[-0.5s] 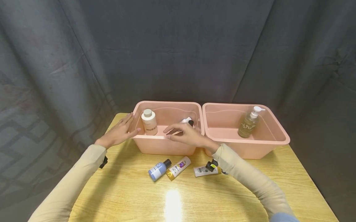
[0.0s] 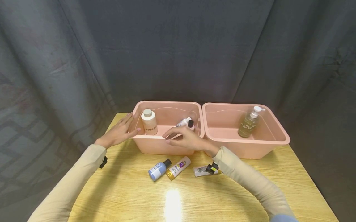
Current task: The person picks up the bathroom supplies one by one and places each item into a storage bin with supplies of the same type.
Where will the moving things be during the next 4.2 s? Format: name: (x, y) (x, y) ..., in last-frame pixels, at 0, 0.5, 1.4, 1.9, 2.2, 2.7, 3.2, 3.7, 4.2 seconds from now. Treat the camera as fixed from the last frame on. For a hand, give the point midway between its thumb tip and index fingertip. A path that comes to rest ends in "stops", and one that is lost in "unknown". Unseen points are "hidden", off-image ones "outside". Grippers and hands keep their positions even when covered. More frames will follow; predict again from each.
right hand: (167, 141) (166, 145) (162, 155) (162, 157) (163, 159) (165, 159) (166, 161) (167, 164) (167, 166)

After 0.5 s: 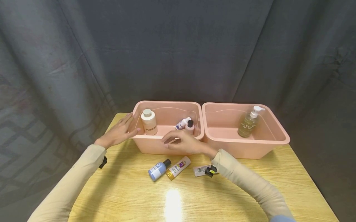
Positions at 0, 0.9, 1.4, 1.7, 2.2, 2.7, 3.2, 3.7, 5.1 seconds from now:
right hand: (165, 145) (162, 155) (162, 157) (163, 159) (165, 159) (166, 161) (167, 164) (167, 166) (162, 164)

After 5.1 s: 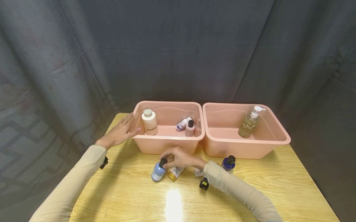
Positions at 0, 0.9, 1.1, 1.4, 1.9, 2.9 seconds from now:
light blue bottle with black cap: (159, 171) (159, 171) (159, 170) (159, 168) (158, 164) (157, 151)
right hand: (163, 164) (158, 167) (159, 166) (159, 163) (159, 158) (158, 143)

